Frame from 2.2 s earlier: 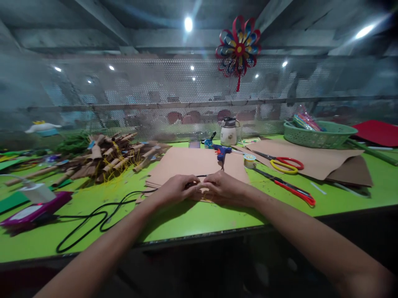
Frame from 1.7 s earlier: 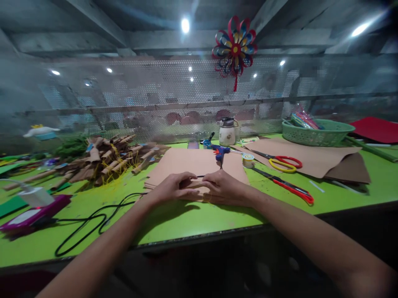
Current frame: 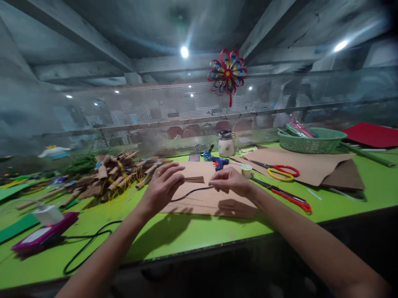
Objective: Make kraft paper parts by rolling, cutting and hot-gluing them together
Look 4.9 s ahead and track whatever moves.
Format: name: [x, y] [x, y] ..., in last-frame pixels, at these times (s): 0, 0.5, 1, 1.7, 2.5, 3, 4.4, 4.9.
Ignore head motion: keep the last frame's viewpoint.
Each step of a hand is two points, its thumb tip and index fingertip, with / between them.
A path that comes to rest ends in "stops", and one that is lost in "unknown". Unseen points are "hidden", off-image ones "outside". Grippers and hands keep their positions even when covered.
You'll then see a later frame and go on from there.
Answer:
folded kraft paper strip: [190, 179] [170, 172] [185, 181] [196, 173] [194, 194] [198, 189] [198, 182] [198, 181]
left hand: [181, 183]/[186, 179] [162, 178]/[166, 172] [174, 182]/[180, 177] [183, 173]/[188, 167] [194, 191]/[202, 192] [191, 198]/[200, 192] [196, 190]/[199, 189] [195, 190]/[196, 190]
right hand: [213, 184]/[210, 185] [245, 160]/[238, 173] [204, 176]/[198, 167] [205, 183]/[201, 178] [208, 193]/[196, 188] [209, 191]/[197, 180] [206, 185]/[208, 190] [210, 168]/[215, 176]

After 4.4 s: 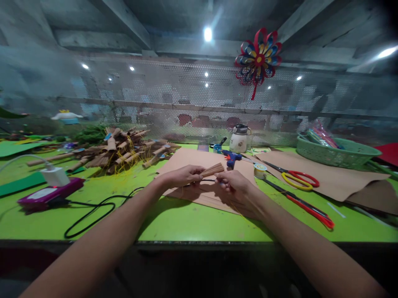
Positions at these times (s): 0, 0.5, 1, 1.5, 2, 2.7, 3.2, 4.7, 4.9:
folded kraft paper strip: [209, 171] [209, 171] [207, 165] [211, 170] [208, 170] [205, 164] [207, 158] [174, 150] [173, 150]
thin yellow string: hidden [227, 190] [241, 211] [238, 206] hidden hidden hidden [192, 176] [192, 176]
left hand: [207, 179]/[209, 179] [205, 179]/[205, 179] [205, 173]/[205, 174] [209, 179]/[211, 178] [193, 158]/[190, 166] [214, 165]/[216, 170] [211, 158]/[213, 158] [172, 147]/[174, 143] [171, 146]/[173, 143]
right hand: [216, 176]/[218, 182] [226, 159]/[230, 169] [217, 195]/[209, 193] [217, 173]/[213, 163] [217, 174]/[219, 179] [211, 169]/[212, 177] [211, 164]/[209, 171] [238, 201]/[238, 205] [234, 208]/[236, 211]

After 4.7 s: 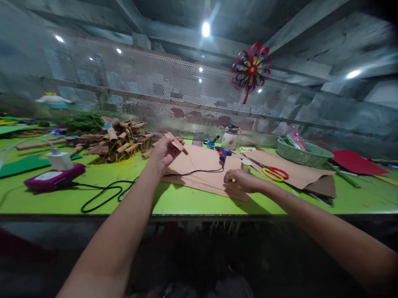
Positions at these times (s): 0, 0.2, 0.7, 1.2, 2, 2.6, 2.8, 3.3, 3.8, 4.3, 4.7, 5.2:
folded kraft paper strip: [176, 143] [176, 144] [176, 142] [195, 161] [202, 167] [200, 164] [199, 162] [192, 155] [188, 156] [191, 159] [196, 162] [188, 157]
thin yellow string: [192, 166] [192, 166] [191, 162] [197, 169] [205, 179] [203, 181] [201, 181] [197, 182] hidden hidden hidden hidden
left hand: [175, 140]/[177, 138] [173, 140]/[176, 137] [174, 139]/[177, 136] [195, 154]/[197, 153] [203, 159]/[205, 160] [202, 157]/[203, 153] [201, 157]/[203, 151] [193, 149]/[194, 144] [190, 150]/[192, 146] [195, 154]/[197, 150] [201, 157]/[205, 153] unknown
right hand: [227, 187]/[227, 190] [224, 192]/[226, 194] [236, 161]/[235, 165] [246, 121]/[248, 124] [211, 137]/[212, 141] [203, 155]/[206, 160] [204, 158]/[207, 164] [206, 177]/[207, 183] [220, 176]/[222, 181] [214, 150]/[213, 155] [199, 142]/[202, 146] [197, 156]/[197, 158]

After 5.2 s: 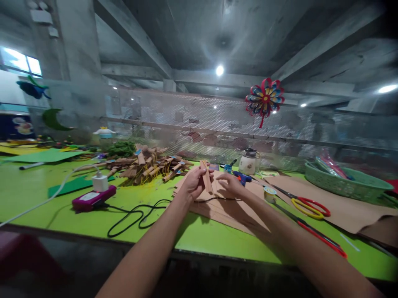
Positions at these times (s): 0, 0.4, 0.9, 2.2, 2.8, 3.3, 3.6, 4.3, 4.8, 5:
folded kraft paper strip: [207, 182] [201, 178] [201, 181] [203, 185] [209, 185] [212, 188] [214, 190] stops
thin yellow string: hidden hidden hidden [207, 208] [211, 218] [211, 218] [210, 220] [208, 223] [206, 221] [205, 216]
right hand: [216, 181]/[216, 183] [213, 187]/[211, 193] [214, 195]/[211, 200] [214, 198]/[219, 209] [214, 170]/[212, 172] [216, 169]/[216, 177] [221, 167]/[216, 171] [225, 168]/[226, 178] [225, 171]/[226, 181] [227, 169]/[228, 177]

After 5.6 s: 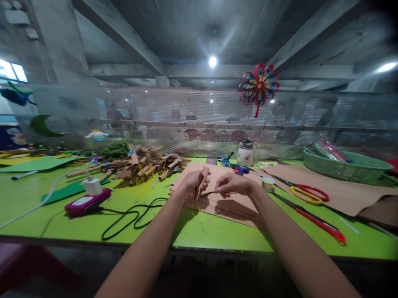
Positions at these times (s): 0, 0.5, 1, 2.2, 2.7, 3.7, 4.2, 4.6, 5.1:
folded kraft paper strip: [202, 181] [210, 188] [213, 186] [208, 179] [198, 179] [204, 180] [206, 181] [212, 182] [215, 180]
thin yellow string: [198, 207] [199, 215] [201, 217] [204, 204] [203, 204] [203, 198] [205, 204] [207, 210] [211, 205]
left hand: [206, 176]/[210, 174] [216, 183]/[222, 184] [223, 181]/[220, 193] [213, 173]/[214, 175] [201, 169]/[204, 170] [208, 170]/[209, 176] [213, 173]/[213, 177] [220, 178]/[220, 181] [220, 181]/[223, 184]
right hand: [218, 191]/[217, 193] [221, 175]/[226, 178] [223, 178]/[228, 181] [215, 181]/[218, 186] [218, 185]/[219, 184] [219, 166]/[224, 170] [218, 165]/[219, 170] [217, 168]/[221, 175] [222, 165]/[227, 172]

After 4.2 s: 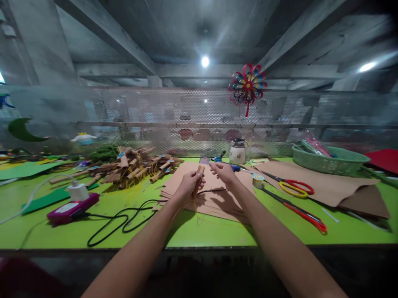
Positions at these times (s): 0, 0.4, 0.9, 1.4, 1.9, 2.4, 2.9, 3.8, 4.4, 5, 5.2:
folded kraft paper strip: [197, 180] [202, 181] [206, 180] [204, 174] [199, 171] [198, 171] [195, 171] [200, 175] stops
thin yellow string: [195, 204] [198, 209] [202, 205] [199, 202] [200, 199] [199, 195] [198, 197] [199, 206] stops
blue hot glue gun: [234, 168] [234, 168] [234, 168] [234, 168] [234, 168] [234, 168] [228, 168] [230, 161] stops
left hand: [204, 172]/[203, 176] [210, 177]/[210, 180] [211, 181]/[213, 183] [208, 178]/[209, 181] [203, 173]/[205, 173] [201, 174]/[203, 175] [198, 173]/[200, 173] [202, 177]/[205, 179] [204, 178]/[206, 180] stops
right hand: [208, 165]/[210, 169] [207, 168]/[211, 174] [212, 164]/[217, 171] [217, 162]/[215, 166] [264, 167]/[267, 171] [236, 161]/[239, 166] [228, 162]/[228, 163] [230, 166]/[227, 167] [229, 165]/[228, 167] stops

